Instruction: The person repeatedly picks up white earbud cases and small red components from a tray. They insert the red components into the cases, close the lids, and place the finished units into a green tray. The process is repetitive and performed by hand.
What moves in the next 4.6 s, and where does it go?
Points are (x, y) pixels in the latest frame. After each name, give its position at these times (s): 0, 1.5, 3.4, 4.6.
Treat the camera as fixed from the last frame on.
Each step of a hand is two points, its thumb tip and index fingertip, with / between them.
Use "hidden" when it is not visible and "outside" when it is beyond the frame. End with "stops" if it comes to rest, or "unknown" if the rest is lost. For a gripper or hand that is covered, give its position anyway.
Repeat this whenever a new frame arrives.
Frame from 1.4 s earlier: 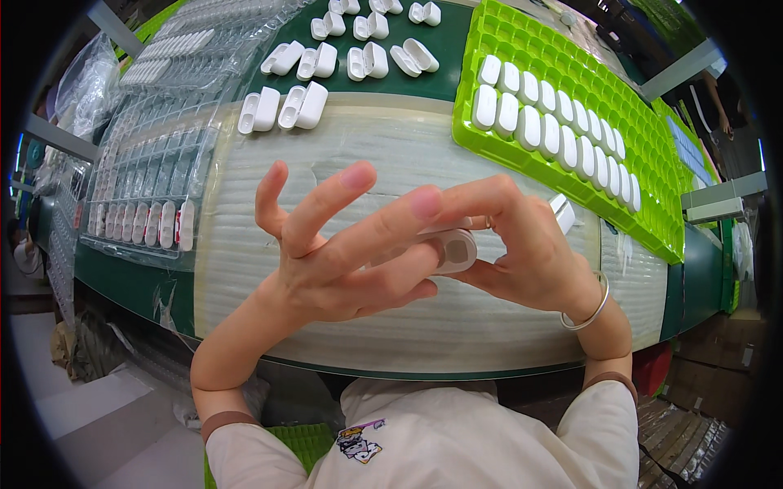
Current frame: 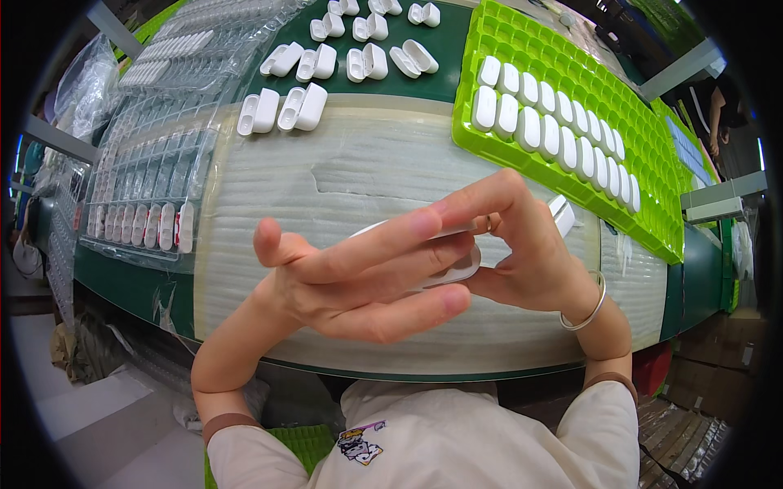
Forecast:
white earbud case: (422, 254) (422, 192) (655, 157) (633, 156)
left hand: (443, 295)/(418, 296) (453, 345)/(473, 320) (386, 209)/(383, 161) (124, 154)/(123, 153)
right hand: (435, 275)/(441, 205) (430, 221)/(450, 164) (642, 163)/(638, 143) (452, 75)/(446, 60)

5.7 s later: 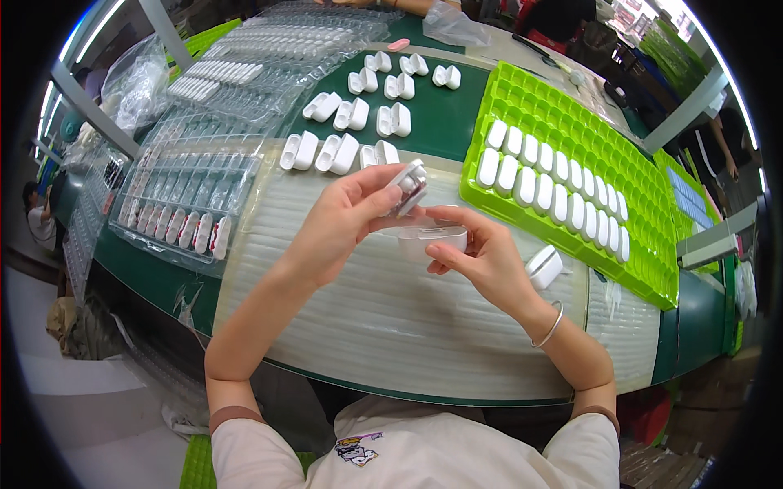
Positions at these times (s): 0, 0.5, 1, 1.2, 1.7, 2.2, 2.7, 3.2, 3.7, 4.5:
white earbud case: (433, 241) (440, 234) (444, 302) (441, 302) (434, 311) (444, 302) (418, 245) (374, 253) (379, 261) (428, 295)
white and red case insert: (407, 187) (413, 247) (412, 318) (417, 321) (431, 321) (437, 319) hidden hidden hidden (430, 311)
left hand: (396, 190)/(409, 175) (410, 259)/(404, 247) (407, 314)/(403, 308) (408, 319)/(404, 314) (411, 324)/(416, 313) (421, 332)/(423, 312) (411, 268)/(410, 242) (413, 268)/(378, 255) (428, 293)/(389, 284) (406, 304)/(369, 285)
right hand: (430, 250)/(424, 218) (425, 265)/(430, 211) (431, 375)/(400, 217) (426, 378)/(403, 217) (421, 383)/(398, 225) (442, 403)/(402, 224) (429, 261)/(453, 203) (431, 213)/(415, 228) (427, 212)/(418, 255) (426, 331)/(426, 255)

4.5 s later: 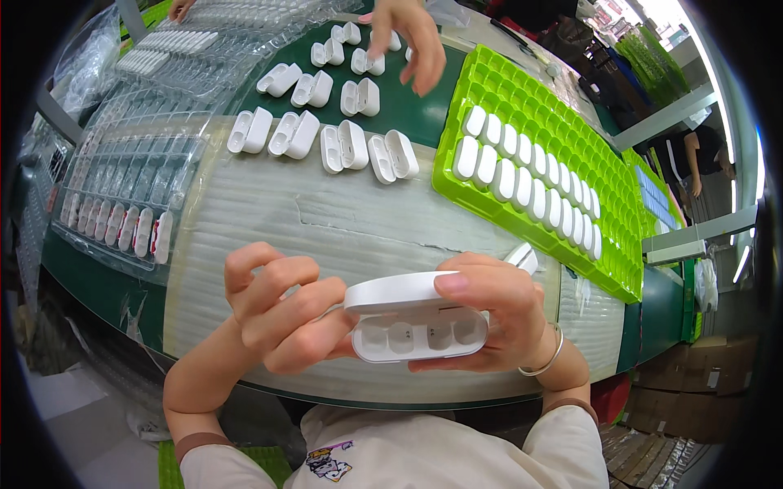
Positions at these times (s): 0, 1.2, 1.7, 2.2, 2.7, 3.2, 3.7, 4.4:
white earbud case: (416, 318) (394, 254) (500, 243) (616, 217) (606, 216) stops
white earbud case: (393, 156) (393, 156) (393, 156) (393, 156) (393, 156) (393, 156) (395, 155) (384, 237)
left hand: (385, 323)/(342, 308) (368, 244)/(367, 225) (373, 275)/(368, 206) (341, 222)/(341, 176) (126, 142)/(124, 134) (87, 175)/(82, 175) (65, 161)/(59, 167) (372, 179)/(364, 197)
right hand: (411, 355)/(423, 280) (431, 199)/(378, 235) (479, 250)/(460, 211) (613, 217)/(607, 210) (593, 199)/(584, 175) (467, 181)/(443, 161) (421, 174)/(414, 158) (390, 254)/(391, 207)

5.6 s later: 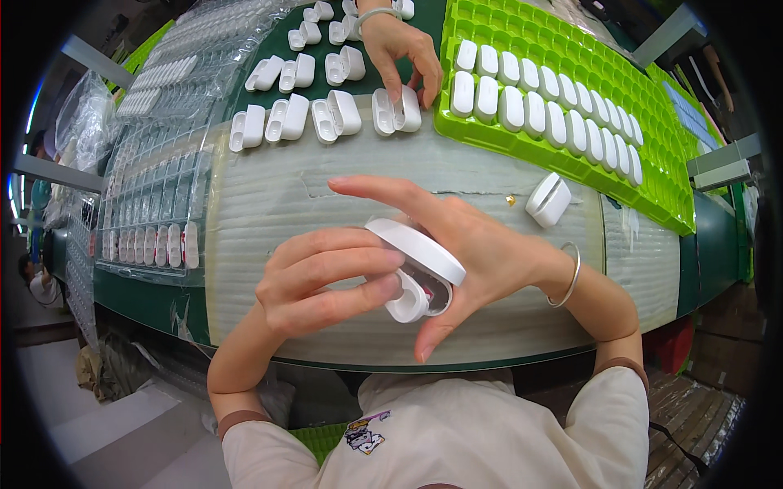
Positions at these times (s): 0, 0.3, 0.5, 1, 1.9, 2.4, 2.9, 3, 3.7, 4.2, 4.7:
white earbud case: (418, 263) (412, 262) (414, 263) (418, 267) (425, 262) (422, 249) (417, 246) (412, 241) (377, 227) (383, 226) (383, 225)
white and red case insert: (398, 292) (398, 289) (403, 292) (414, 298) (420, 295) (418, 277) (419, 258) (415, 252) hidden hidden hidden
left hand: (387, 284)/(394, 275) (382, 286)/(394, 275) (383, 285)/(398, 276) (382, 289)/(406, 288) (397, 296)/(404, 281) (408, 282)/(396, 256) (387, 264)/(380, 231) (387, 259)/(378, 224) (401, 244)/(347, 244) (407, 249)/(373, 218) (416, 251)/(374, 238)
right hand: (416, 358)/(344, 176) (409, 363)/(343, 181) (412, 364)/(347, 183) (413, 375)/(342, 192) (429, 397)/(350, 190) (439, 390)/(351, 169) (459, 362)/(355, 167) (453, 347)/(356, 158) (349, 198)/(386, 192) (403, 181)/(388, 211) (378, 186)/(394, 215)

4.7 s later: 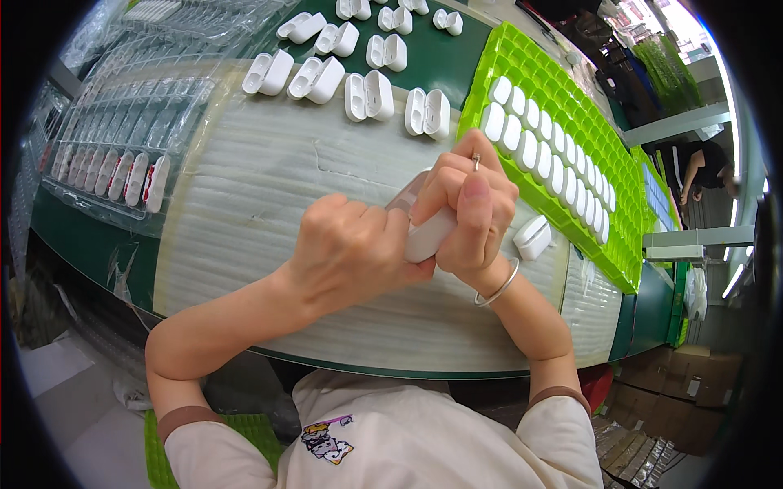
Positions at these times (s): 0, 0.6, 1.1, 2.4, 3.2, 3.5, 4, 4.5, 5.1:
white earbud case: (423, 220) (463, 232) (452, 253) (460, 223) (454, 203) (449, 191) (540, 171) (612, 236) (611, 232)
white and red case insert: hidden (462, 250) (460, 269) (457, 241) (459, 219) (445, 206) hidden hidden hidden
left hand: (423, 253)/(389, 230) (429, 232)/(396, 211) (430, 265)/(439, 239) (380, 189)/(382, 123) (404, 270)/(397, 235) (404, 244)/(382, 147) (372, 179)/(362, 129) (350, 153)/(352, 123) (372, 149)/(374, 129)
right hand: (458, 182)/(430, 213) (427, 281)/(490, 178) (434, 288)/(480, 207) (434, 261)/(476, 156) (434, 251)/(465, 157) (430, 246)/(467, 127) (527, 191)/(539, 163) (616, 237)/(613, 229) (482, 128)/(462, 97)

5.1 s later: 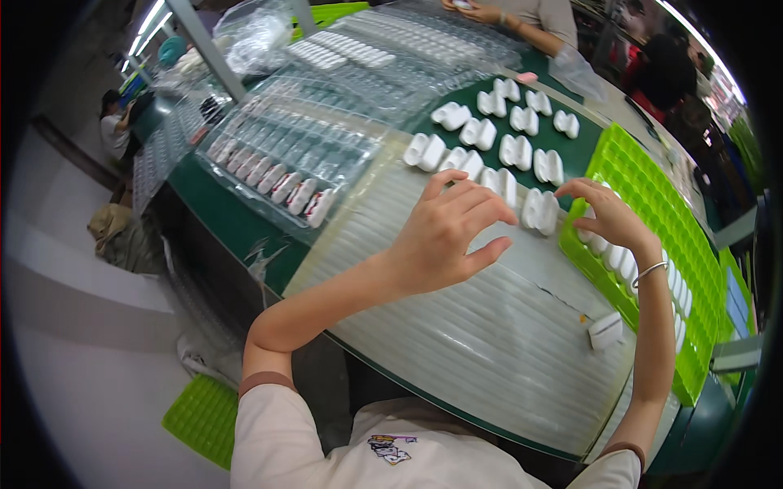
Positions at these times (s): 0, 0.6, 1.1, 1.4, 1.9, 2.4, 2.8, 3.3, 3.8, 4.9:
white earbud case: (540, 211) (538, 209) (527, 264) (496, 273) (494, 269) (521, 287) (523, 284) (541, 280) (546, 329) (542, 330)
white and red case insert: hidden hidden hidden hidden (359, 97) (512, 252) (512, 250) (513, 300) (505, 348) (520, 349)
left hand: (491, 233)/(495, 220) (232, 135)/(231, 136) (264, 106)/(259, 109) (258, 100)/(254, 104) (350, 88)/(368, 90) (499, 254)/(525, 245) (498, 265)/(516, 236) (501, 296)/(509, 289) (497, 335)/(504, 326) (499, 339)/(514, 328)
right hand: (580, 227)/(567, 199) (559, 230)/(559, 209) (535, 289)/(545, 278) (504, 297)/(512, 290) (496, 289)/(498, 256) (525, 286)/(506, 269) (511, 294)/(515, 262) (515, 310)/(551, 258) (505, 410)/(516, 259) (499, 416)/(518, 252)

